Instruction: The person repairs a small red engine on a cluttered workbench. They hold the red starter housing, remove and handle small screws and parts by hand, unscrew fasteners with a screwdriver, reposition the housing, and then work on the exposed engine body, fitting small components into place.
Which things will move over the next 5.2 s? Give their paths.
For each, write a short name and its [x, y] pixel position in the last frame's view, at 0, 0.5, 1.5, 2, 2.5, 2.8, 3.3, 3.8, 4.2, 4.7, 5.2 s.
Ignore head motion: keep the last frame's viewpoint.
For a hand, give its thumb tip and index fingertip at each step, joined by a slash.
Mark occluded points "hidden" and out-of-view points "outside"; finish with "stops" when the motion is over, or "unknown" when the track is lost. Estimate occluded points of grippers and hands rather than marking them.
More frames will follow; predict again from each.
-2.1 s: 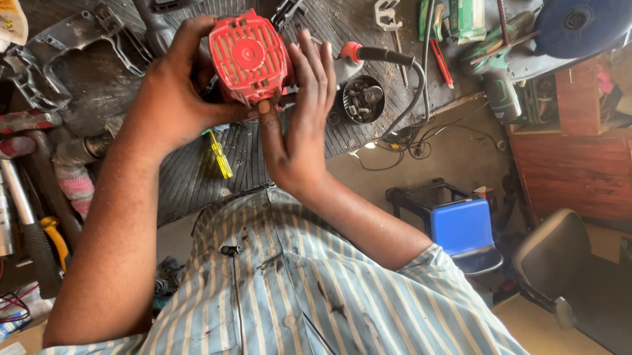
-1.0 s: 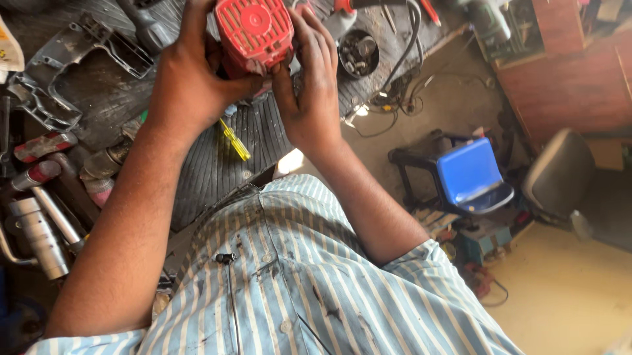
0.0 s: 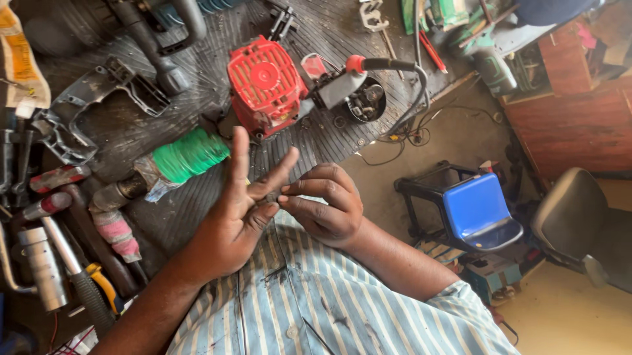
small black brush cap: [275, 200] [266, 191] [265, 187] [266, 176] [276, 162] [275, 159] [295, 121] [295, 124] stops
left hand: [275, 205]/[238, 132] [266, 196]/[233, 132] [265, 191]/[263, 180] [261, 185]/[265, 168] [267, 172]/[269, 162] [267, 164]/[270, 160] [231, 125]/[219, 114] [247, 106]/[233, 53] stops
right hand: [284, 203]/[284, 198] [276, 200]/[276, 178] [284, 185]/[278, 189] [277, 191]/[271, 177] [282, 178]/[281, 166] [277, 174]/[279, 164] [295, 132]/[300, 125] [294, 136]/[297, 127] [294, 135]/[298, 128] [291, 133]/[296, 132] [289, 134]/[296, 136]

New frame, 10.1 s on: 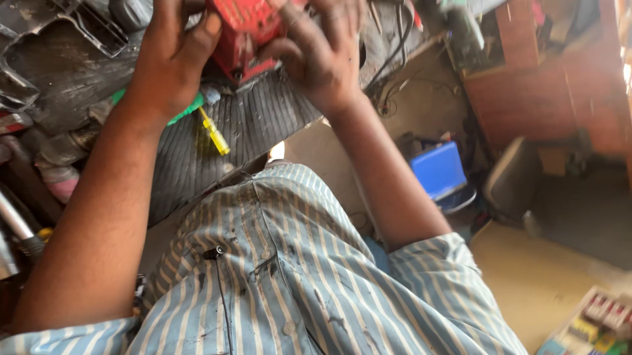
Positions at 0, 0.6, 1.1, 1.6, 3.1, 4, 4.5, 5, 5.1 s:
red power tool with vented motor housing: [247, 30] [235, 0] [258, 42] [256, 27] outside stops
yellow screwdriver: [213, 132] [213, 132] [213, 132] [213, 132] [197, 130] [256, 119] [249, 121] [258, 117] [255, 116]
right hand: [258, 46]/outside [257, 50]/[241, 18] [280, 51]/[314, 62] [288, 41]/[244, 91] [269, 139]/[278, 140] [253, 81]/[243, 88] [249, 74]/[238, 83] [251, 69]/[238, 80] [252, 70]/[238, 78]

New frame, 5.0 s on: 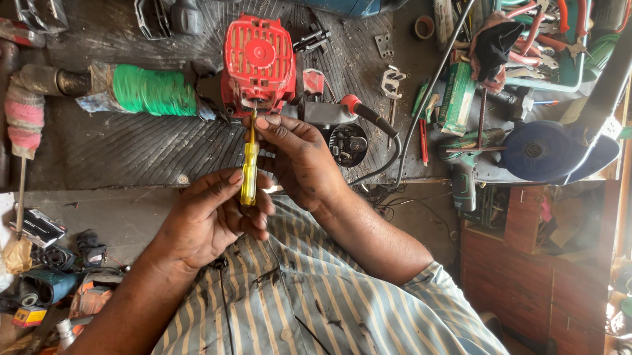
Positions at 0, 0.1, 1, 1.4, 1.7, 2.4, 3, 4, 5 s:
yellow screwdriver: [251, 162] [249, 160] [253, 164] [251, 162] [245, 154] [236, 173] [202, 152] hidden [207, 146]
left hand: [230, 176]/[264, 187] [233, 174]/[254, 185] [225, 175]/[265, 181] [217, 165]/[269, 178] [245, 166]/[256, 165] [224, 171]/[239, 191] [200, 159]/[197, 144] [271, 127]/[256, 68] [257, 126]/[231, 21]
right hand: [265, 123]/[251, 124] [266, 124]/[253, 123] [262, 122]/[241, 116] [258, 120]/[235, 113] [265, 119]/[236, 114] [278, 134]/[246, 135] [375, 162]/[385, 146] [276, 118]/[284, 113] [260, 115]/[293, 43]

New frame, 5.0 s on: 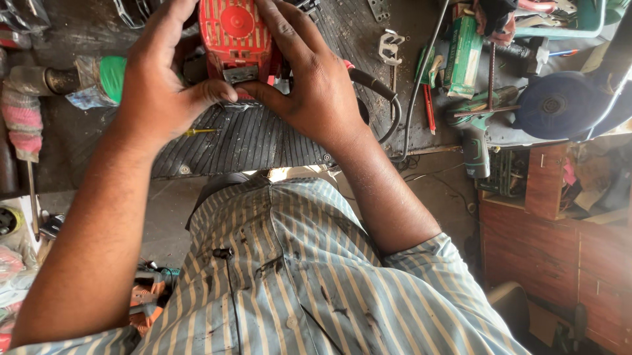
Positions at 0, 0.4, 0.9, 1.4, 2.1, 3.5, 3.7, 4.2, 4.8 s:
red power tool with vented motor housing: [237, 35] [237, 36] [239, 35] [238, 35] [234, 38] [251, 79] stops
small dark cover plate: [240, 74] [240, 75] [239, 76] [242, 81] [236, 81] hidden hidden [246, 108] [246, 108]
round black cup of screws: [361, 111] [361, 111] [361, 111] [361, 111] [361, 111] [361, 111] [361, 111] [361, 111] [349, 122]
left hand: [240, 98]/outside [250, 90]/[231, 62] [249, 92]/[230, 67] [244, 88]/[227, 70] [240, 98]/[205, 5] [206, 240]/[212, 178] [95, 166]/[112, 87] [166, 205]/[167, 193] [302, 174]/[308, 161]
right hand: [248, 91]/[269, 3] [252, 94]/[269, 12] [259, 72]/[271, 9] [249, 111]/[270, 10] [241, 101]/[270, 10] [162, 207]/[184, 122] [171, 215]/[150, 172] [359, 193]/[375, 192] [352, 136]/[351, 113]

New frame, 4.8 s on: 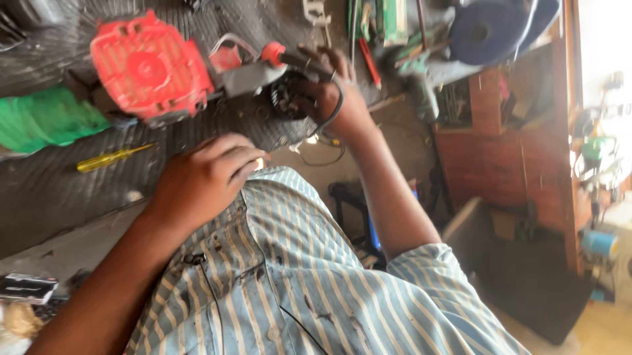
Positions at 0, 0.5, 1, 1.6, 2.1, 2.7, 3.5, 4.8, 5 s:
round black cup of screws: [290, 96] [292, 93] [295, 86] [291, 91] [301, 95] [301, 97] [303, 91] [315, 83] [315, 83]
left hand: [257, 165]/[259, 150] [282, 79]/[281, 80] [292, 79]/[290, 81] [285, 90]/[283, 78] [303, 91]/[293, 74] [302, 129]/[293, 105] [295, 113]/[290, 90] [320, 112]/[318, 101] [309, 106]/[305, 94]
right hand: [298, 108]/[290, 85] [306, 94]/[293, 80] [307, 93]/[302, 83] [304, 97]/[299, 85] [319, 91]/[305, 80] [321, 103]/[315, 92] [308, 99]/[305, 87] [328, 104]/[355, 86] [342, 88]/[360, 73]

